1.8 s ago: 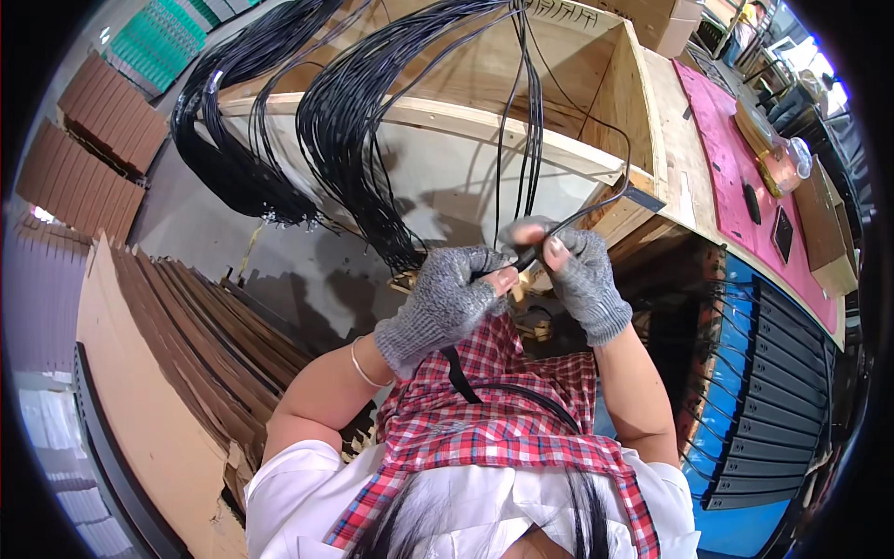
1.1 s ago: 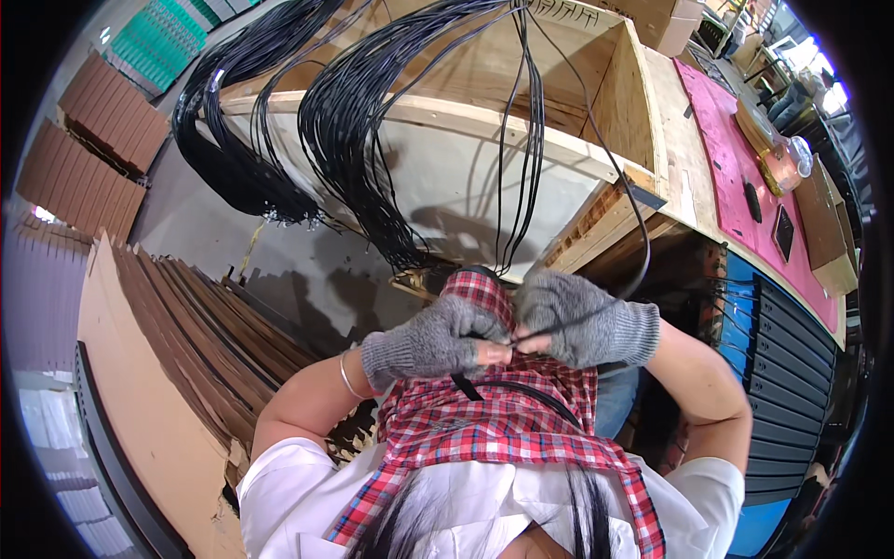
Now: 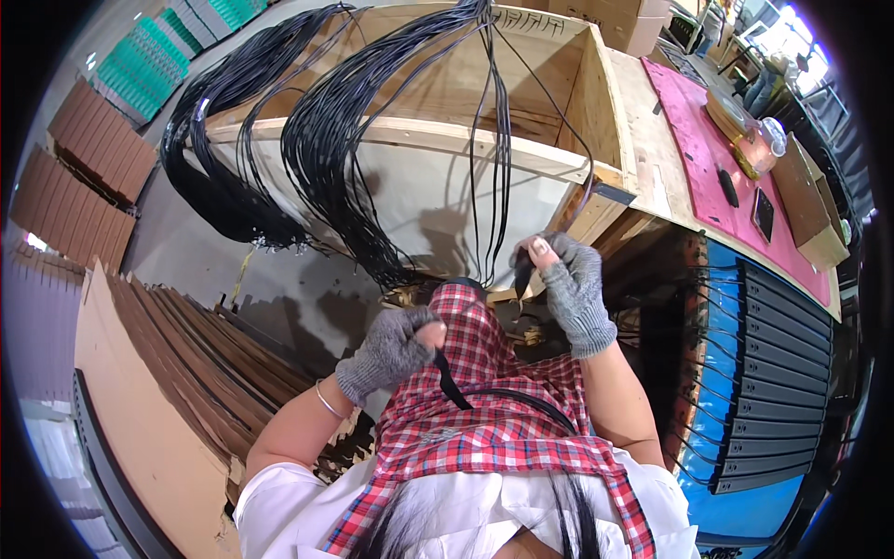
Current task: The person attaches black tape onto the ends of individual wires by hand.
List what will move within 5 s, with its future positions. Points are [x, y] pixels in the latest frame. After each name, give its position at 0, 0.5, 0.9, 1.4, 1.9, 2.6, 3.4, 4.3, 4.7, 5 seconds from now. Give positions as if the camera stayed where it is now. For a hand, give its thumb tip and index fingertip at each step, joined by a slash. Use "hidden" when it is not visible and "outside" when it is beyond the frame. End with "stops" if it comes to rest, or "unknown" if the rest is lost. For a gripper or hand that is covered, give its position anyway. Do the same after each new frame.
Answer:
single black wire: [587, 189] [479, 243] [493, 198] [498, 184] [484, 207] [480, 216] [490, 178] [463, 191] [494, 194] [530, 212]
black tape strip with tan backing: [522, 274] [468, 262] [502, 244] [508, 252] [481, 240] [464, 256] [481, 249] hidden hidden [508, 257]
left hand: [442, 322]/[436, 336] [483, 228]/[491, 226] [489, 216]/[498, 238] [485, 207]/[494, 228] [462, 244]/[479, 241] [457, 252]/[470, 252] [433, 265]/[447, 246] [427, 250]/[431, 230] [464, 267]/[463, 260] [497, 270]/[504, 281]
right hand: [538, 240]/[527, 260] [452, 286]/[472, 297] [529, 205]/[504, 223] [509, 231]/[502, 242] [485, 250]/[484, 255] [469, 263]/[470, 262] [478, 218]/[462, 227] [447, 247]/[443, 241] [468, 240]/[474, 241] [520, 240]/[502, 245]

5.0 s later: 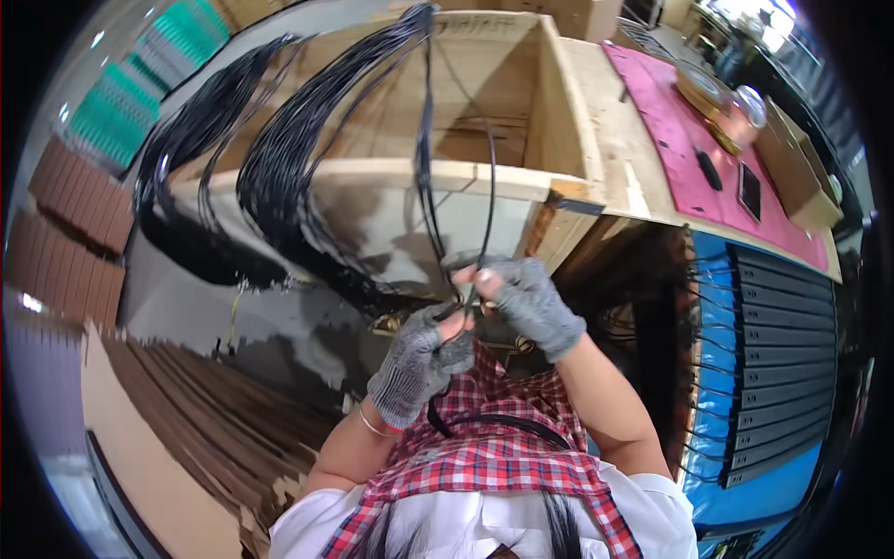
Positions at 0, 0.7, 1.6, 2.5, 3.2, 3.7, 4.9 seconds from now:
single black wire: [486, 245] [480, 236] [456, 185] [436, 198] [431, 238] [367, 117] [365, 126]
black tape strip with tan backing: [468, 296] [460, 310] hidden [430, 267] [417, 284] [401, 250] [402, 178]
left hand: [457, 312]/[466, 322] [450, 309]/[455, 311] [461, 333]/[464, 337] [420, 309]/[447, 300] [407, 295]/[421, 316] [356, 129]/[389, 136] [351, 168]/[370, 167]
right hand: [477, 277]/[462, 282] [447, 287]/[463, 296] [477, 296]/[487, 292] [438, 208]/[428, 218] [420, 255]/[414, 273] [391, 212]/[403, 216] [381, 147]/[391, 165]

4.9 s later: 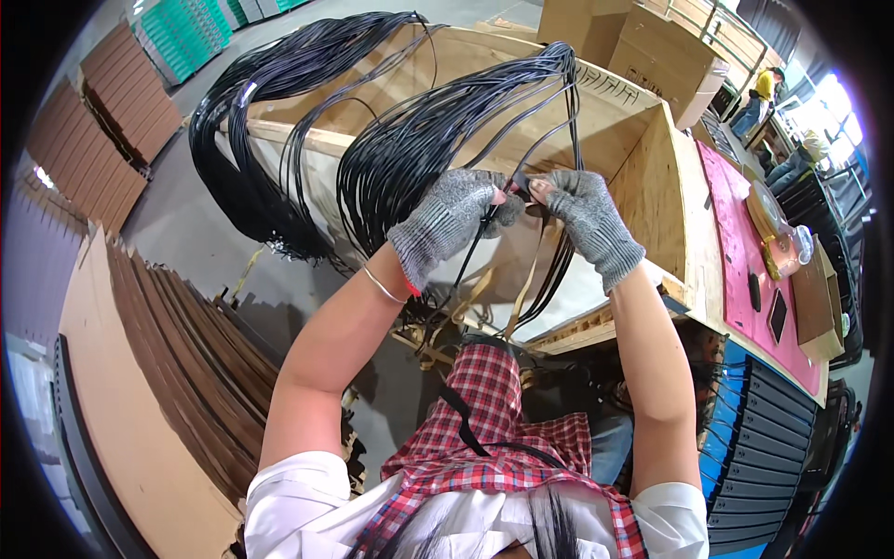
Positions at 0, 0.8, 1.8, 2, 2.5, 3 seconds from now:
single black wire: [525, 157] [510, 122] [525, 153] [509, 146] [480, 139] [521, 136]
black tape strip with tan backing: [539, 221] [514, 203] [514, 261] [511, 250] [502, 216] [502, 195]
left hand: [504, 194]/[516, 199] [505, 160]/[504, 173] [526, 179]/[534, 169] [516, 181]/[519, 174] [490, 181]/[489, 186] [485, 180]/[495, 198]
right hand: [533, 184]/[530, 203] [510, 133]/[502, 147] [541, 169]/[533, 166] [536, 163]/[519, 163] [492, 156]/[499, 164] [513, 155]/[497, 158]

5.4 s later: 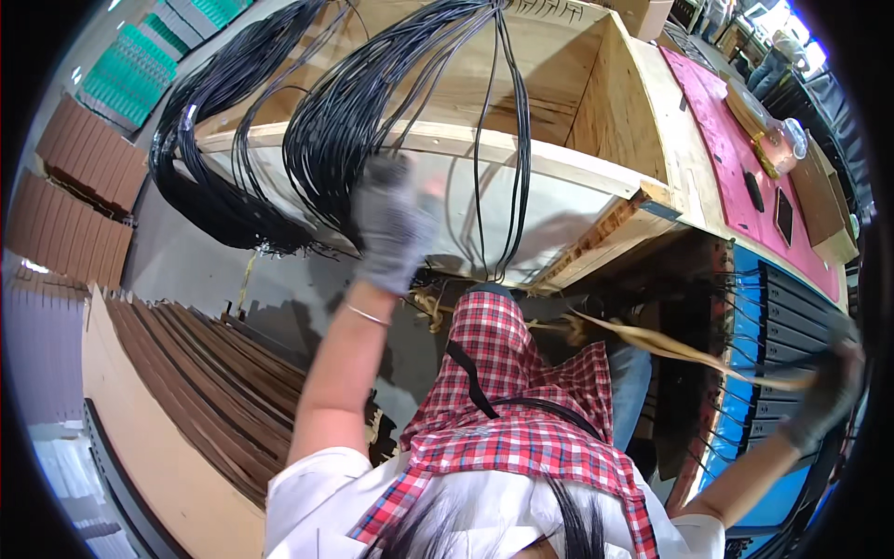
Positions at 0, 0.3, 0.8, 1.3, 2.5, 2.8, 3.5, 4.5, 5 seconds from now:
single black wire: [476, 161] [461, 192] [501, 238] [515, 308] [591, 199] [605, 195] [586, 201] [602, 220] [599, 206]
black tape strip with tan backing: hidden [693, 331] [550, 341] [591, 288] [566, 270] [583, 248] [602, 234] [553, 269] [542, 263]
left hand: [433, 175]/[411, 168] [455, 276]/[449, 276] [448, 308]/[447, 303] [418, 338]/[422, 339] [548, 261]/[554, 263] [558, 230]/[573, 244] [550, 239]/[547, 261] [534, 269]/[543, 277] [529, 258]/[533, 263]

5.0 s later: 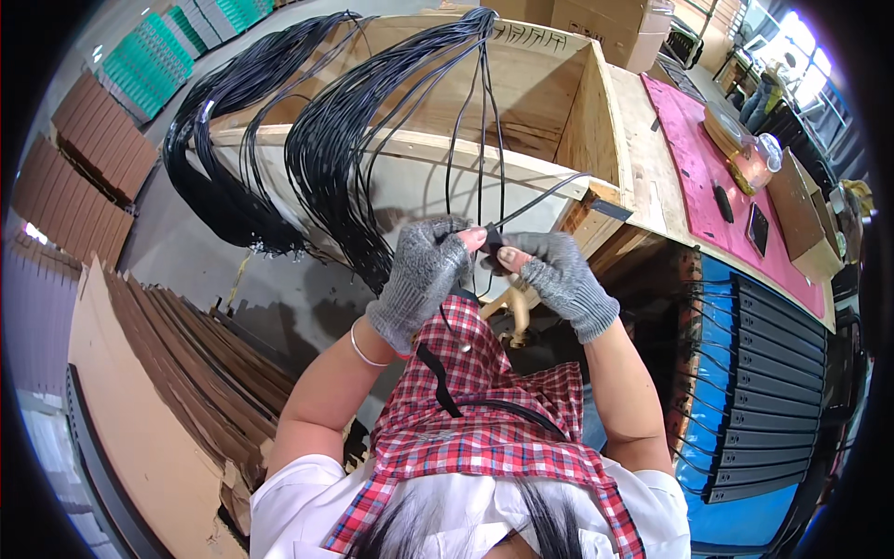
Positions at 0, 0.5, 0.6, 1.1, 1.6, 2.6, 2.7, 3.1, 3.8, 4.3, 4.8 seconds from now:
single black wire: [542, 197] [535, 200] [535, 201] [537, 228] [534, 199] [550, 242] [552, 243] [564, 255] [558, 251] [538, 251] [520, 203]
black tape strip with tan backing: [493, 247] [469, 242] [471, 246] [474, 273] [486, 268] [493, 287] [494, 289] [496, 316] [520, 295] [482, 320] [497, 280]
left hand: [479, 239]/[485, 247] [442, 245]/[438, 216] [439, 259]/[448, 221] [460, 264]/[466, 256] [482, 272]/[478, 270] [483, 297]/[485, 307] [487, 298]/[485, 312] [496, 321]/[489, 321] [494, 325]/[504, 336] [467, 310]/[473, 308] [479, 239]/[486, 274]
right hand: [502, 256]/[505, 267] [489, 208]/[475, 211] [484, 209]/[473, 212] [474, 259]/[465, 240] [481, 249]/[491, 259] [502, 291]/[492, 268] [507, 295]/[495, 276] [501, 315]/[504, 308] [536, 273]/[526, 286] [494, 306]/[499, 320] [524, 253]/[498, 258]

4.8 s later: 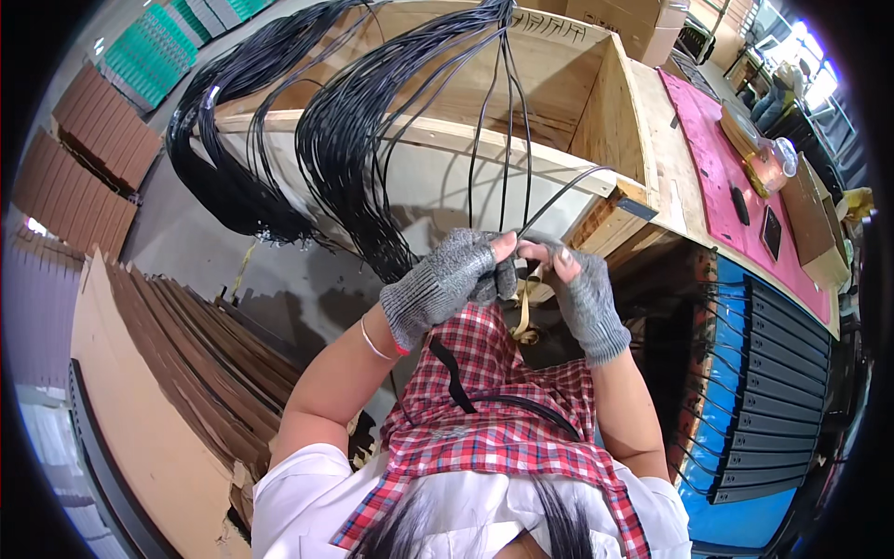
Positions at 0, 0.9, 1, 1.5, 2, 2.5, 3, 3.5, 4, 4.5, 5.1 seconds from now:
single black wire: [553, 200] [540, 196] [553, 204] [560, 210] [538, 192] [557, 201] [585, 214] [544, 187] [565, 175] [541, 197] [592, 226]
black tape strip with tan backing: [527, 279] [525, 269] [521, 263] [509, 273] [519, 273] [529, 273] [540, 274] [527, 270] [516, 267] [505, 265] [539, 279]
left hand: [510, 236]/[515, 272] [490, 245]/[506, 245] [501, 256]/[514, 255] [498, 266]/[516, 256] [465, 229]/[466, 241] [490, 270]/[508, 243] [526, 256]/[530, 259] [484, 245]/[490, 224] [491, 270]/[501, 280] [489, 276]/[483, 268] [532, 279]/[530, 298]
right hand: [557, 253]/[527, 255] [537, 272]/[531, 282] [534, 266]/[527, 276] [521, 269]/[516, 272] [492, 254]/[502, 262] [520, 239]/[501, 242] [559, 246]/[536, 226] [508, 225]/[505, 227] [518, 267]/[516, 267] [498, 250]/[511, 259] [546, 276]/[536, 252]

